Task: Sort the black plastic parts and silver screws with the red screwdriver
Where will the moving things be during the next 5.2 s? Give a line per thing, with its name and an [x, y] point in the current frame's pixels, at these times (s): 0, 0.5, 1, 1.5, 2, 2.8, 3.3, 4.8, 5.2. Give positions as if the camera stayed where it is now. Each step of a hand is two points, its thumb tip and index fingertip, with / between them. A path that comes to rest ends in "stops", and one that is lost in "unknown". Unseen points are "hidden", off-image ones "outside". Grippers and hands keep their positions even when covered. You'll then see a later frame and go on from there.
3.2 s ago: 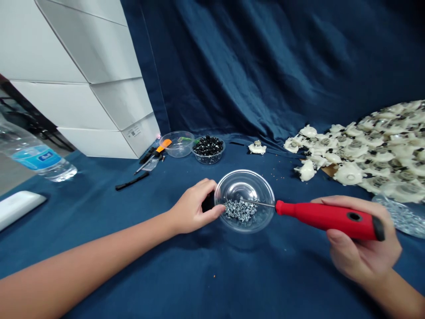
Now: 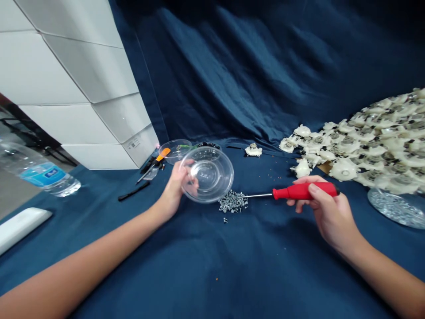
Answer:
red screwdriver: [292, 192] [286, 203] [300, 190] [288, 184] [288, 185] [286, 198] [284, 203] [280, 209] [287, 195]
clear plastic bowl: [207, 175] [208, 175] [214, 179] [216, 189] stops
left hand: [186, 165]/[193, 162] [188, 169]/[198, 170] [191, 169]/[204, 172] [196, 174]/[208, 178] [196, 175]/[208, 178] [197, 175]/[207, 178] [197, 175]/[207, 179] [194, 173]/[204, 176] [196, 175]/[206, 179]
right hand: [305, 185]/[295, 184] [294, 201]/[287, 195] [321, 182]/[301, 182] [309, 177]/[287, 181] [306, 182]/[288, 178] [298, 200]/[286, 190] [297, 207]/[285, 195] [294, 204]/[281, 198] [304, 194]/[289, 185]

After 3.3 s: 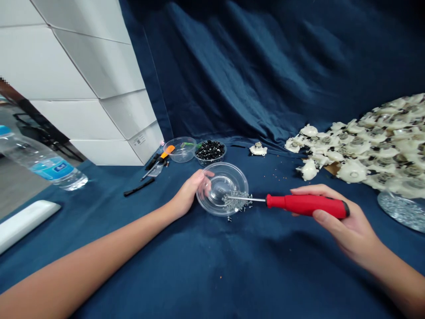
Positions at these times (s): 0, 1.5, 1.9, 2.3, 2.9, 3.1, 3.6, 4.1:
red screwdriver: [294, 203] [290, 209] [297, 195] [296, 194] [288, 210] [286, 210] [297, 195] [305, 196]
right hand: [308, 208]/[295, 195] [305, 205]/[290, 198] [316, 195]/[299, 185] [313, 197]/[299, 184] [300, 207]/[288, 200] [298, 207]/[287, 200] [320, 195]/[298, 186] [331, 188]/[310, 184]

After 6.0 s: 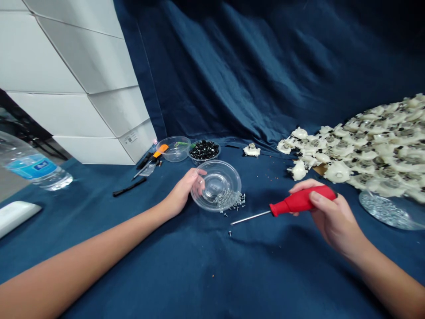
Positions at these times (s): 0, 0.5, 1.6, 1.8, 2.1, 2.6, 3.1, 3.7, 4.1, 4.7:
red screwdriver: [289, 205] [280, 209] [297, 187] [315, 193] [300, 196] [298, 196] [296, 187] [286, 189] [284, 192] [281, 195]
right hand: [307, 193]/[293, 193] [293, 196]/[284, 197] [324, 181]/[302, 177] [339, 175]/[321, 182] [313, 186]/[304, 188] [308, 188]/[301, 190] [321, 184]/[302, 178] [302, 192]/[291, 183] [298, 197]/[290, 185] [293, 204]/[287, 187]

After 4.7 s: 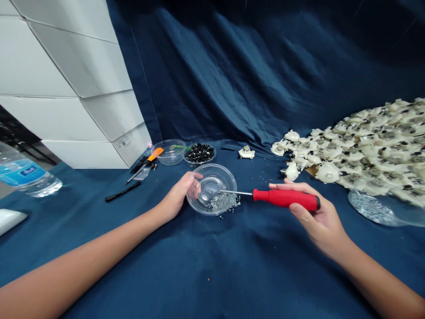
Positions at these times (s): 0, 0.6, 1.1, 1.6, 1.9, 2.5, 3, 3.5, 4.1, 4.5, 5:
red screwdriver: [274, 197] [272, 206] [277, 202] [288, 201] [286, 198] [285, 196] [278, 191] [267, 204] [277, 197] [276, 194] [272, 200]
right hand: [285, 205]/[279, 189] [284, 200]/[275, 196] [303, 191]/[282, 188] [312, 189]/[293, 187] [299, 189]/[291, 190] [309, 184]/[288, 184] [300, 191]/[286, 182] [278, 203]/[271, 195] [302, 190]/[282, 187] [298, 188]/[282, 183] [286, 194]/[277, 191]

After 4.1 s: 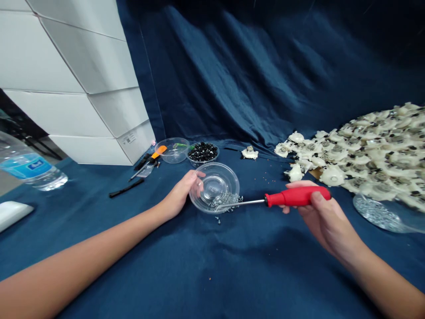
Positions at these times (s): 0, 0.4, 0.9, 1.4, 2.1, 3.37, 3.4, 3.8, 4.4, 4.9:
red screwdriver: [282, 198] [281, 195] [277, 201] [283, 192] [276, 200] [286, 191] [286, 193] [273, 199] [277, 197] [280, 194]
right hand: [309, 192]/[287, 188] [304, 190]/[287, 184] [292, 195]/[282, 192] [304, 189]/[290, 182] [291, 193]/[281, 191] [311, 188]/[295, 183] [312, 188]/[295, 184] [288, 192]/[279, 189] [299, 196]/[285, 188] [297, 196]/[285, 185]

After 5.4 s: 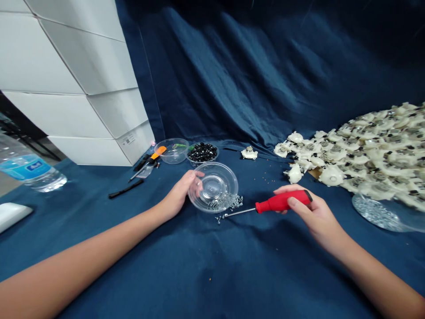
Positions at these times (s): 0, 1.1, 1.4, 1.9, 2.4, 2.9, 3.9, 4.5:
red screwdriver: [272, 205] [270, 214] [270, 214] [270, 212] [277, 196] [267, 207] [270, 209] [282, 195]
right hand: [286, 198]/[277, 195] [286, 200]/[274, 200] [287, 198]/[275, 201] [286, 199]/[274, 200] [301, 195]/[285, 187] [283, 201]/[272, 196] [287, 201]/[276, 198] [303, 194]/[291, 185]

